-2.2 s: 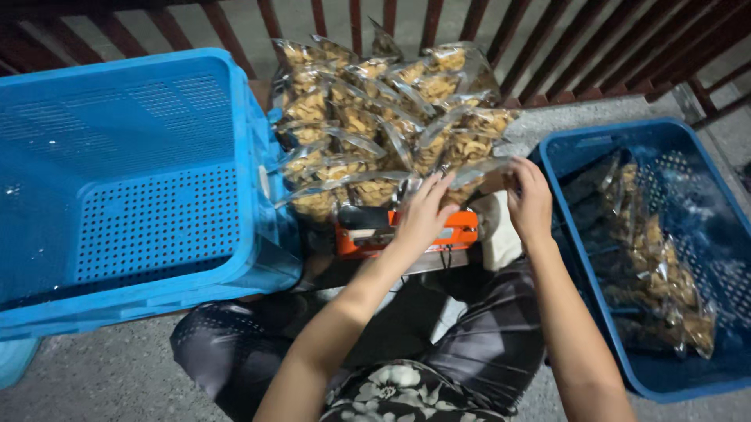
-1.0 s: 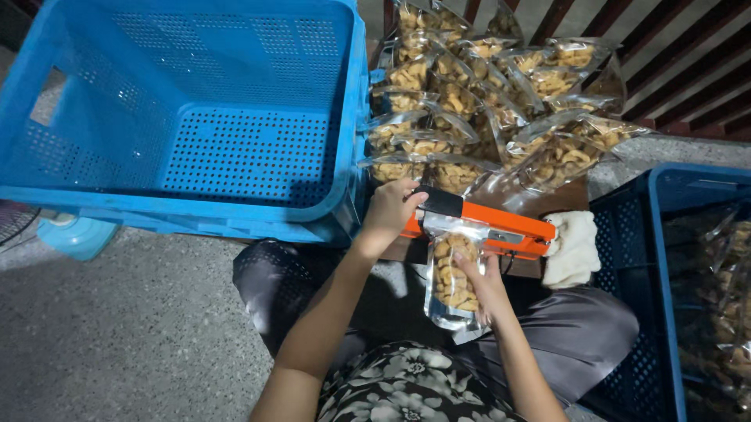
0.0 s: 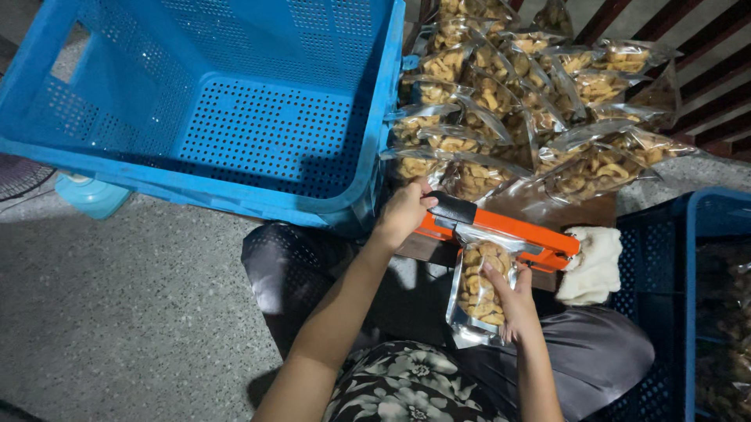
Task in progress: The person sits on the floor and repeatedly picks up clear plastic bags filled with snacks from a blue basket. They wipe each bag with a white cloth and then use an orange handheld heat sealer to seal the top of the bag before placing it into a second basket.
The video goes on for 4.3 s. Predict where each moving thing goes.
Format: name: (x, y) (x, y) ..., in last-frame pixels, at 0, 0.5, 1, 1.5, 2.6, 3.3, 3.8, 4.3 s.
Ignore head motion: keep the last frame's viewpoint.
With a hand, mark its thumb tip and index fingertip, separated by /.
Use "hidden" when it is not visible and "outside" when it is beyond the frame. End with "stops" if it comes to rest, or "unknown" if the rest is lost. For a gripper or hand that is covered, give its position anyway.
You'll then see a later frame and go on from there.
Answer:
clear bag of snacks: (483, 285) (482, 284) (481, 287) (483, 287) (482, 291) (486, 302) (569, 342) outside
left hand: (435, 199)/(426, 192) (433, 198)/(424, 190) (435, 199)/(426, 193) (435, 200)/(425, 193) (436, 202)/(428, 196) (454, 246)/(453, 228) (572, 258)/(573, 250) outside
right hand: (488, 268)/(505, 262) (487, 268)/(503, 261) (488, 270)/(504, 262) (489, 271)/(504, 265) (490, 275)/(504, 268) (494, 290)/(503, 277) (576, 336)/(594, 308) outside

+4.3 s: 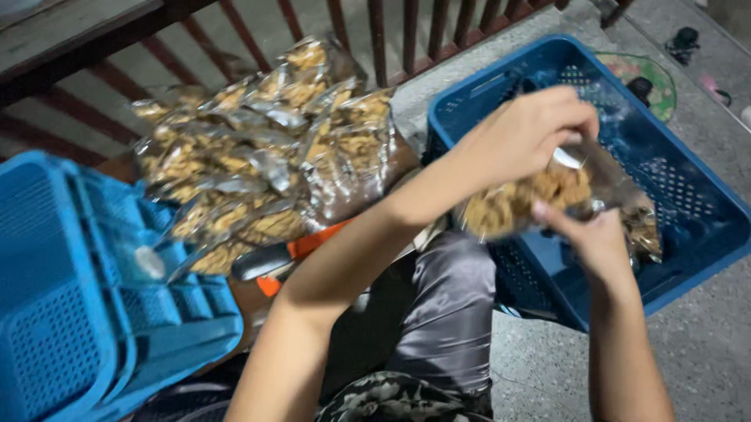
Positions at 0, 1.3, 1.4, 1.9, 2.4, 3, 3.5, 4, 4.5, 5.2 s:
orange heat sealer: (307, 249) (307, 249) (307, 249) (307, 249) (307, 249) (323, 252) (328, 250) stops
clear bag of snacks: (358, 149) (358, 149) (358, 149) (371, 171) (373, 297) (361, 289) stops
left hand: (576, 140)/(584, 131) (480, 149)/(487, 140) (438, 147)/(447, 136) (332, 158)/(341, 140) (249, 246)/(247, 235) (247, 286)/(243, 270) (250, 290)/(250, 272) (249, 287)/(250, 273) (248, 285)/(249, 271) (254, 286)/(248, 273)
right hand: (535, 212)/(554, 178) (482, 163)/(481, 163) (482, 166)/(481, 168) (374, 201)/(392, 141) (348, 300)/(352, 267) (329, 291)/(328, 283) (330, 288)/(329, 278) stops

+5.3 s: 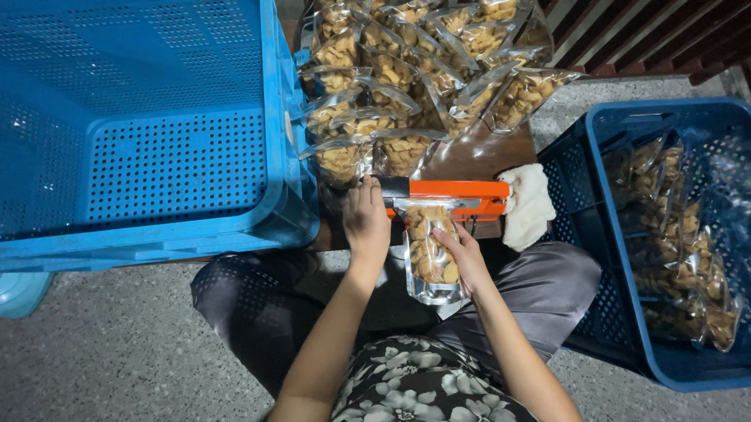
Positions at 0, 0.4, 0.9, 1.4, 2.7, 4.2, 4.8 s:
clear bag of snacks: (433, 250) (433, 249) (433, 251) (438, 255) (631, 217) hidden hidden
clear bag of snacks: (341, 159) (341, 159) (341, 159) (341, 159) (341, 159) (344, 144) (369, 167)
left hand: (375, 202)/(373, 180) (379, 215)/(373, 183) (376, 217)/(373, 185) (386, 215)/(382, 176) (666, 230)/(646, 230) (316, 165)/(314, 149) (328, 172)/(299, 137)
right hand: (437, 233)/(433, 221) (437, 232)/(434, 220) (438, 233)/(434, 221) (446, 241)/(443, 228) (631, 225)/(661, 215) (342, 144)/(336, 132) (382, 178)/(377, 126)

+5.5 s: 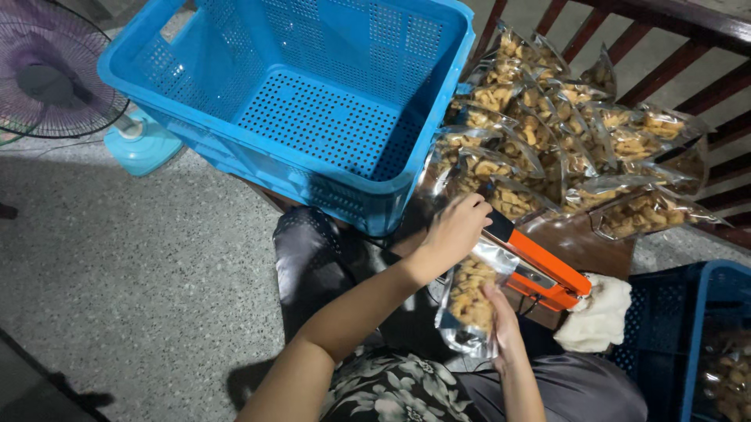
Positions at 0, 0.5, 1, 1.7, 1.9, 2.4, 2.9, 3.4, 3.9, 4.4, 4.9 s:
orange heat sealer: (526, 258) (523, 258) (521, 263) (522, 263) (520, 264) (521, 263) (522, 264) (520, 263) (529, 262) (496, 246) (496, 246)
clear bag of snacks: (473, 295) (483, 293) (490, 301) (490, 302) (489, 303) (489, 302) (490, 302) (491, 303) (498, 311) (568, 365) outside
left hand: (488, 220)/(487, 214) (476, 218)/(477, 214) (468, 218)/(472, 216) (468, 218)/(471, 215) (465, 218)/(470, 216) (465, 215)/(469, 215) (465, 216)/(471, 215) (468, 215)/(468, 215) (478, 223)/(493, 206) (596, 290)/(601, 274) outside
right hand: (488, 285)/(471, 282) (500, 283)/(484, 276) (508, 293)/(496, 288) (508, 294)/(498, 289) (508, 293)/(497, 289) (507, 292)/(496, 287) (507, 292)/(496, 283) (508, 294)/(498, 287) (519, 302)/(502, 290) (603, 375)/(601, 345) outside

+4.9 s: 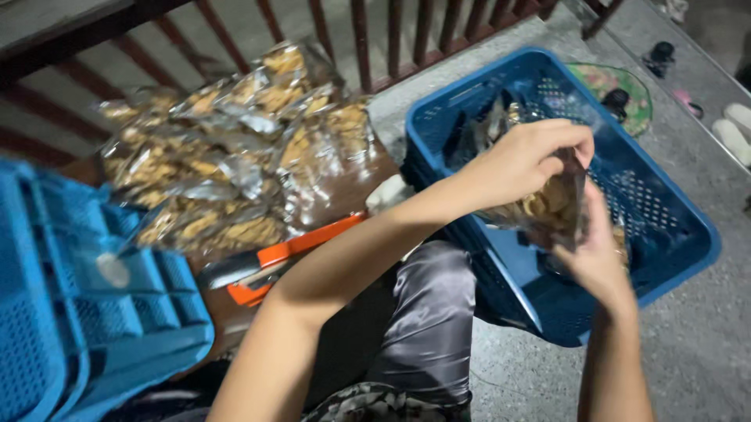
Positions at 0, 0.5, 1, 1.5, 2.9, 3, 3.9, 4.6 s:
orange heat sealer: (282, 258) (282, 258) (282, 258) (282, 258) (306, 257) (309, 257) stops
clear bag of snacks: (542, 202) (517, 219) (514, 206) hidden hidden hidden hidden hidden
clear bag of snacks: (249, 232) (249, 232) (249, 232) (249, 232) (331, 331) (331, 324) (339, 302) (342, 301)
left hand: (560, 169)/(579, 155) (505, 219)/(509, 207) (507, 215)/(507, 209) (399, 218)/(406, 214) (222, 283)/(215, 269) (226, 284)/(220, 271) (223, 287)/(220, 276) (230, 292)/(227, 280)
right hand: (531, 237)/(563, 178) (496, 232)/(509, 220) (489, 221)/(495, 217) (435, 225)/(426, 217) (300, 331)/(295, 326) (302, 322)/(298, 321) (308, 294)/(307, 296) (312, 295)/(312, 297)

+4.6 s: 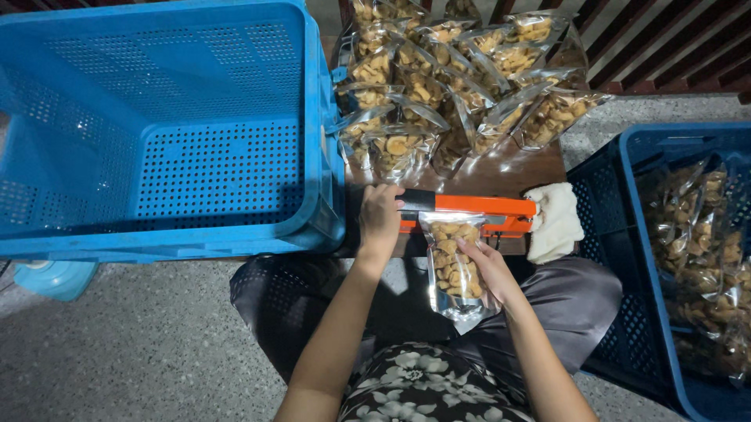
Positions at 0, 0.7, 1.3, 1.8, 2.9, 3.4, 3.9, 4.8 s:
orange heat sealer: (460, 212) (459, 212) (459, 212) (460, 213) (454, 196) stops
clear bag of snacks: (456, 263) (456, 263) (456, 264) (457, 265) (493, 294) (666, 307) (644, 317) (641, 301)
left hand: (397, 203)/(401, 192) (397, 205)/(400, 192) (396, 203)/(400, 192) (397, 203)/(401, 193) (481, 218)/(459, 230) outside (715, 302)/(695, 307) (663, 288)/(659, 290)
right hand: (463, 242)/(453, 244) (463, 242)/(453, 243) (461, 242)/(453, 247) (461, 242)/(452, 246) (523, 287)/(520, 257) (727, 330)/outside (682, 326)/(721, 316) (674, 285)/(689, 285)

